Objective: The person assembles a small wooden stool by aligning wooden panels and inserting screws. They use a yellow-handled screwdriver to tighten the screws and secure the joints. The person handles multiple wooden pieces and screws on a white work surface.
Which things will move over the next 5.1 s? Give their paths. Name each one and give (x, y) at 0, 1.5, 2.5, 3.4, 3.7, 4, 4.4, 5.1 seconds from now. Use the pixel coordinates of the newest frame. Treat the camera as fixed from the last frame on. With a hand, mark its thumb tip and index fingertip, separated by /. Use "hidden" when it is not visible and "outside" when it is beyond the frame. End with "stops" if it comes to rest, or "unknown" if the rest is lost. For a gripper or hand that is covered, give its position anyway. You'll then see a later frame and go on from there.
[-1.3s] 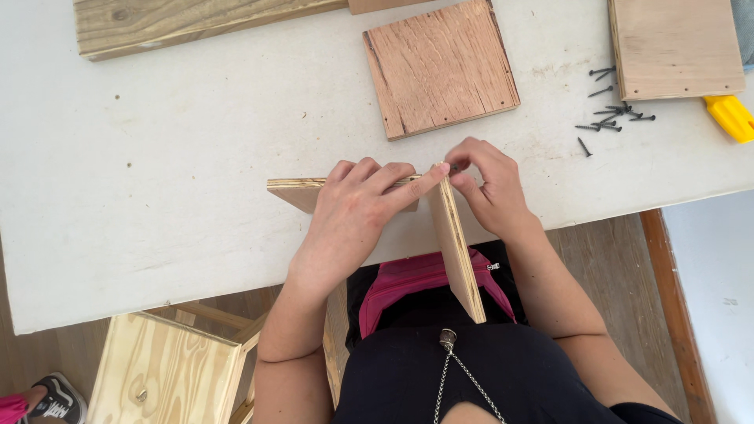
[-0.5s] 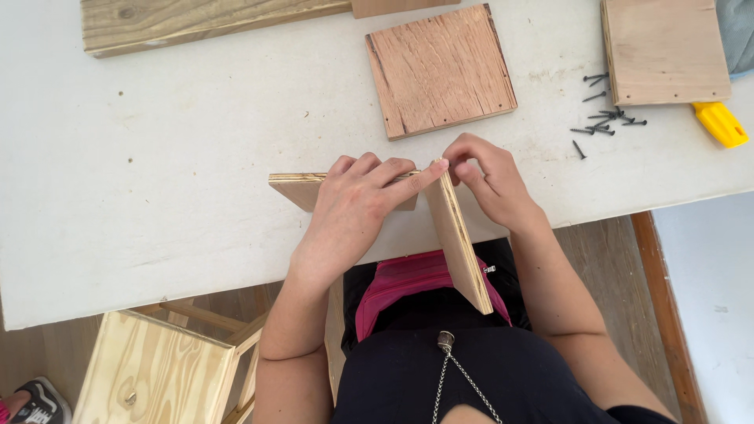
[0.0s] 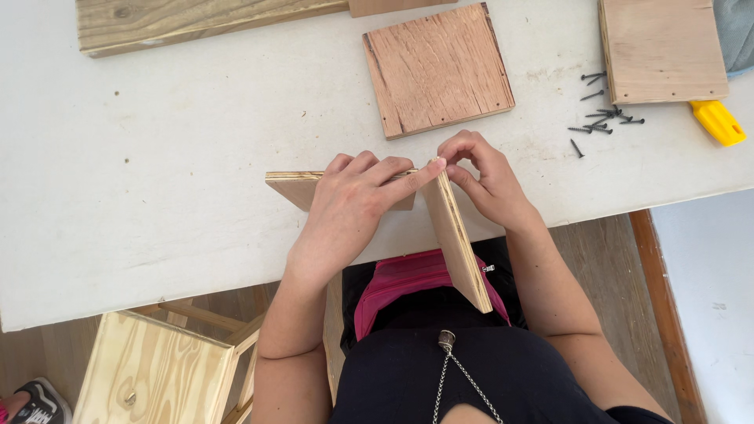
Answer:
plywood panel with holes in its edge: (333, 185) (334, 204) (333, 213) (348, 212) stops
plywood panel with corner screw holes: (456, 236) (446, 244) (446, 250) (454, 254) (456, 272) (446, 270) (450, 273) (451, 267)
left hand: (400, 192)/(433, 175) (403, 186)/(434, 159) (411, 190)/(430, 169) (455, 298)/(438, 168) (471, 302)/(446, 190) (480, 288)/(446, 195) (470, 317)/(447, 193) (456, 307)/(468, 234)
right hand: (442, 165)/(442, 155) (443, 161)/(435, 179) (440, 323)/(432, 257) (432, 350)/(457, 242) (458, 372)/(450, 270) (485, 274)/(462, 222) (458, 207)/(435, 176) (440, 186)/(443, 185)

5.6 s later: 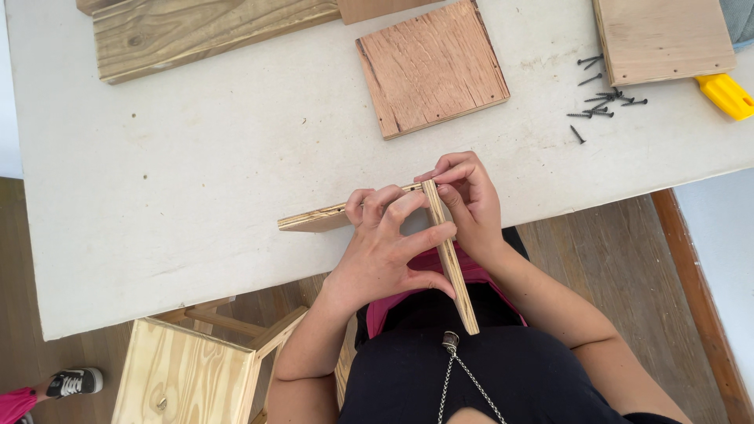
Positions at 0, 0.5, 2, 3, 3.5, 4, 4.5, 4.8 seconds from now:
plywood panel with holes in its edge: (346, 213) (347, 212) (488, 150) (470, 154) (468, 151) (475, 155) stops
plywood panel with corner screw holes: (449, 258) (450, 256) (474, 232) (424, 251) (425, 259) (421, 256) (425, 256) (427, 253)
black screw: (438, 185) hidden hidden (496, 243) (486, 248) (490, 244) (494, 247) (497, 246)
left hand: (458, 297)/(462, 223) (457, 295)/(462, 223) (453, 253)/(485, 156) (400, 260)/(400, 240) (408, 268)/(425, 254) (415, 255)/(488, 235) (444, 250)/(498, 229) (432, 242)/(500, 219)
right hand: (442, 179)/(441, 179) (440, 189)/(436, 181) (555, 208)/(549, 197) (468, 162)/(477, 178) (458, 167)/(471, 176) (491, 158)/(475, 179) (486, 168)/(466, 161) (539, 121)/(560, 61)

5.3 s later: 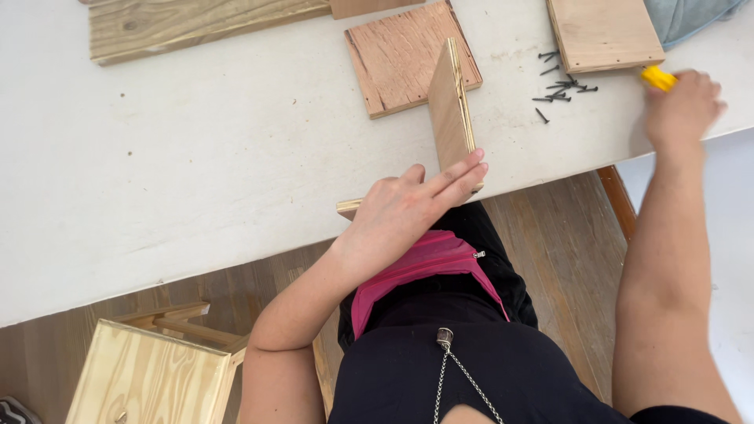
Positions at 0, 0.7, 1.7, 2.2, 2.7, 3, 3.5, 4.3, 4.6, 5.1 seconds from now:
plywood panel with holes in its edge: (452, 111) (445, 120) (376, 17) (369, 10) (373, 14) stops
plywood panel with corner screw holes: (410, 200) (403, 204) (367, 96) (365, 90) (369, 94) stops
yellow-handled screwdriver: (660, 79) (490, 60) outside (481, 114) (475, 132) (476, 132) (478, 131) (474, 136) (468, 135) (478, 132)
left hand: (426, 190)/(481, 165) (417, 196)/(475, 174) (368, 77)/(412, 31) (359, 78)/(411, 33) (363, 82)/(414, 34) (355, 84)/(412, 31) (359, 84)/(413, 31) (360, 84)/(413, 33) (364, 82)/(415, 30) (362, 84)/(408, 30)
right hand: (654, 85)/(676, 77) (449, 96)/(483, 54) outside (488, 137)/(510, 117) (484, 156)/(496, 141) (484, 156)/(495, 142) (486, 154)/(496, 143) (474, 164)/(505, 147) (474, 157)/(478, 151) (491, 154)/(501, 154)

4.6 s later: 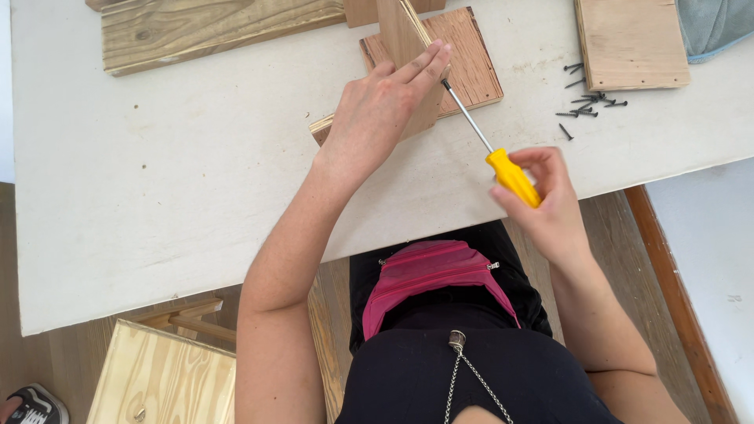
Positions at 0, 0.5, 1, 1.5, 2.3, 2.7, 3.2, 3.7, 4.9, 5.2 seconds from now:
yellow-handled screwdriver: (503, 165) (512, 159) (510, 160) (509, 163) (514, 154) (519, 152) (513, 154) (513, 150) (628, 131) (670, 97)
left hand: (388, 97)/(444, 44) (386, 100)/(438, 46) (393, 96)/(440, 57) (392, 100)/(442, 57) (424, 101)/(411, 85) (414, 102)/(447, 37) (398, 93)/(445, 40) (388, 97)/(433, 38) (405, 111)/(406, 72) (413, 125)/(415, 86)
right hand: (505, 181)/(508, 173) (522, 177)/(533, 176) (515, 175)/(526, 164) (506, 181)/(520, 158) (511, 170)/(534, 151) (518, 166)/(543, 153) (531, 154)/(517, 164) (516, 163)/(529, 145) (625, 145)/(642, 127) (662, 113)/(685, 95)

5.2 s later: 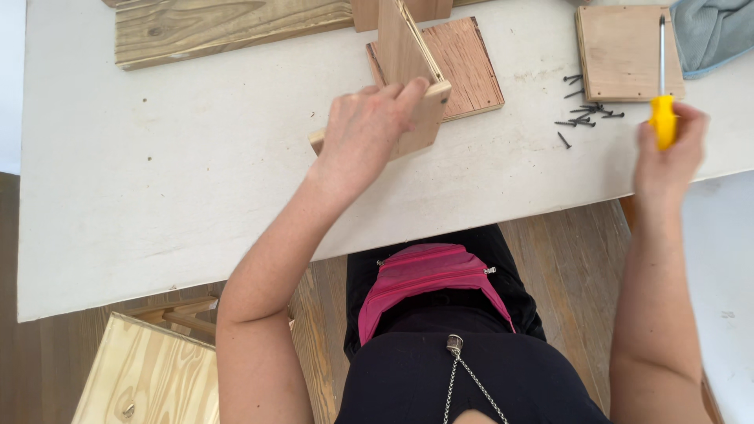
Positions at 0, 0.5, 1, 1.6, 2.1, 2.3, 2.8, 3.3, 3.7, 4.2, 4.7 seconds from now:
plywood panel with holes in its edge: (405, 45) (391, 58) (419, 56) (395, 139) (385, 142) (386, 137) (390, 136) (383, 143) (378, 147) (383, 139) (388, 135)
plywood panel with corner screw holes: (389, 125) (442, 123) (468, 99) (469, 176) (459, 185) (460, 183) (465, 182) (464, 180) (465, 187) stops
yellow-handled screwdriver: (662, 110) (499, 126) (483, 175) (515, 236) (495, 246) (527, 203) (538, 198) (489, 216) (488, 220) (551, 142) (550, 123)
black screw: (444, 100) hidden hidden hidden hidden hidden hidden hidden hidden hidden (471, 115)
left hand: (414, 127)/(417, 90) (457, 105)/(445, 6) (430, 64)/outside (391, 146)/(382, 135) (411, 161)/(409, 130) (440, 148)/(441, 118) (441, 143)/(441, 91) (434, 129)/(440, 112) (445, 197)/(487, 165) (482, 229)/(468, 178) (486, 227)/(470, 179)
right hand: (655, 125)/(677, 108) (457, 153)/(474, 130) (448, 163)/(472, 173) (464, 230)/(498, 235) (445, 257)/(482, 244) (526, 201)/(521, 195) (494, 214)/(512, 178) (479, 260)/(462, 222) (484, 261)/(465, 222) (556, 161)/(564, 135) (547, 125)/(554, 112)

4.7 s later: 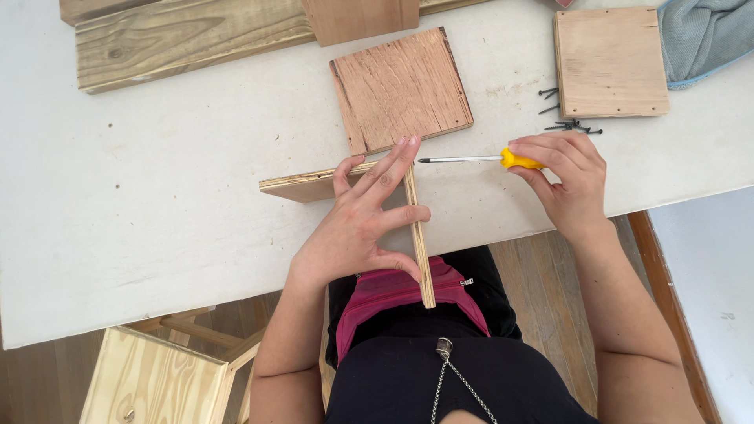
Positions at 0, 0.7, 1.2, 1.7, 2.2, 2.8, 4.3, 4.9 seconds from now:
plywood panel with holes in its edge: (331, 184) (329, 186) (330, 188) (329, 188) (325, 187) (324, 188) (337, 183) (348, 209)
plywood panel with corner screw holes: (418, 236) (418, 239) (418, 239) (417, 238) (414, 235) (411, 234) (414, 228) (454, 184)
yellow-handled screwdriver: (512, 158) (508, 154) (508, 153) (517, 150) (510, 150) (516, 151) (475, 275) (541, 208)
left hand: (434, 281)/(419, 226) (433, 286)/(417, 229) (432, 285)/(418, 229) (432, 286)/(418, 229) (429, 281)/(425, 187) (428, 283)/(417, 210) (319, 199)/(259, 164) (337, 249)/(326, 249)
right hand: (511, 158)/(515, 147) (505, 154)/(507, 147) (507, 151)/(507, 145) (515, 153)/(522, 145) (510, 150)/(516, 145) (525, 175)/(527, 136) (422, 306)/(450, 230) (480, 203)/(514, 200)

